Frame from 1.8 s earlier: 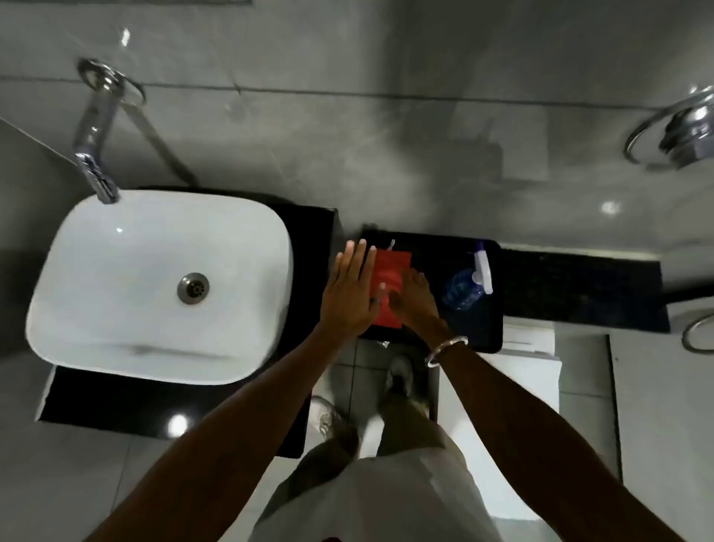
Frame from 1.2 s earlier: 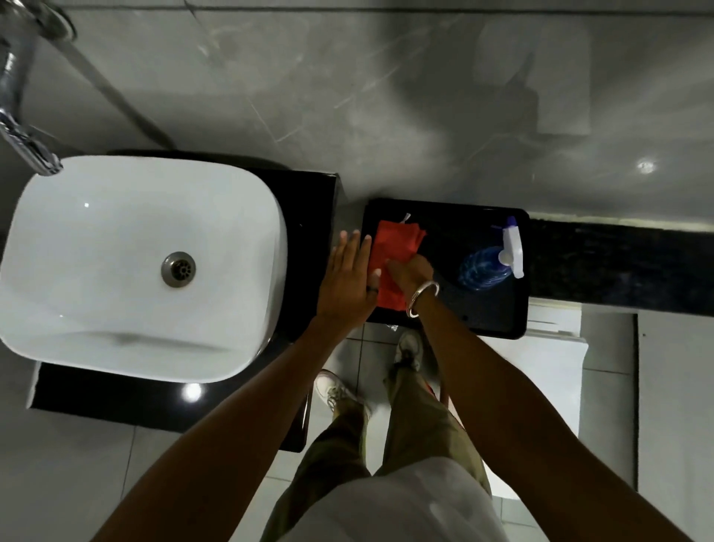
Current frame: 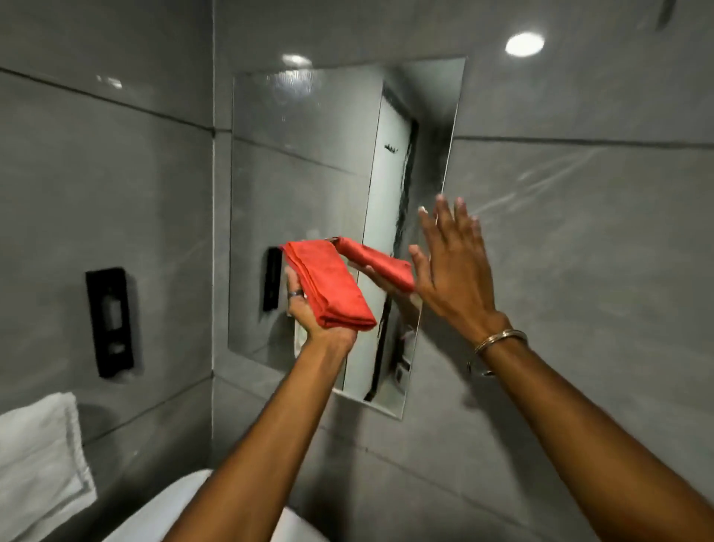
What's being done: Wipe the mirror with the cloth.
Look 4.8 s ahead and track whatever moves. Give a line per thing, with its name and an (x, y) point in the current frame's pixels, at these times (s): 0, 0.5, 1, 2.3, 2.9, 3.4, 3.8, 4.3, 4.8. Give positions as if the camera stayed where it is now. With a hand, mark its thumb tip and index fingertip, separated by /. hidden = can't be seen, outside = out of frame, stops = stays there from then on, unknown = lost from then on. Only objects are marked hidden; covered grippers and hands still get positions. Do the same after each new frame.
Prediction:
folded red cloth: (329, 284) (373, 100) (448, 83) (415, 147) (384, 236) (413, 191) (417, 157) (392, 327) (391, 329)
left hand: (294, 267)/(319, 248) (380, 77)/(336, 61) (479, 80)/(460, 31) (435, 148)/(427, 103) (409, 221)/(379, 198) (441, 188)/(431, 148) (447, 151)/(433, 113) (414, 339)/(407, 305) (414, 334)/(404, 300)
right hand: (411, 248)/(426, 206) (471, 119)/(494, 64) (476, 117)/(496, 63) (485, 145)/(502, 91) (469, 204)/(489, 156) (473, 228)/(495, 183) (470, 228)/(492, 184) (447, 278)/(464, 239) (446, 305)/(455, 266)

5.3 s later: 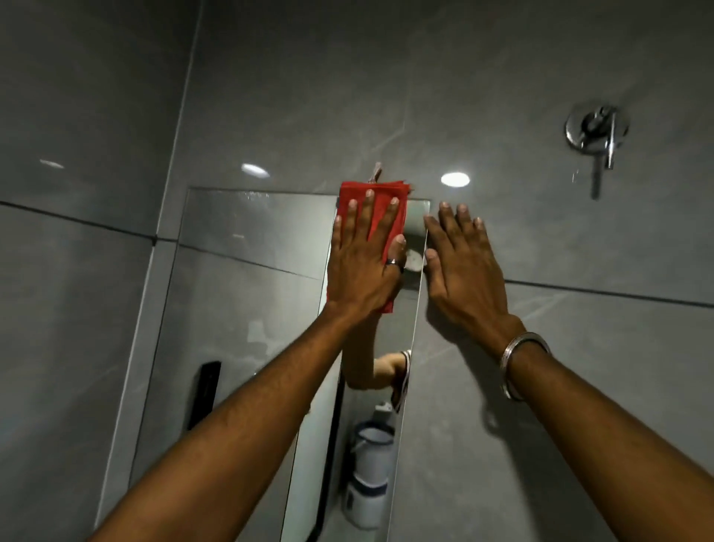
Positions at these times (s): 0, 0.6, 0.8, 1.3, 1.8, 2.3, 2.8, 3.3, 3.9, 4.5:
folded red cloth: (369, 244) (265, 229) (241, 228) (204, 226) (191, 290) (147, 455) (196, 500) outside (394, 354) (303, 220)
left hand: (400, 242)/(383, 203) (283, 220)/(269, 191) (254, 220)/(237, 187) (214, 214)/(198, 183) (204, 281)/(192, 250) (163, 447)/(156, 417) (216, 491)/(199, 455) outside/(364, 511) (423, 351)/(408, 309) (320, 211)/(301, 176)
right hand: (428, 252)/(433, 210) (349, 202)/(334, 172) (307, 202)/(293, 174) (243, 198)/(236, 168) (220, 272)/(210, 236) (206, 410)/(204, 358) (286, 496)/(284, 437) (395, 488)/(395, 430) (455, 353)/(461, 301) (411, 279)/(415, 232)

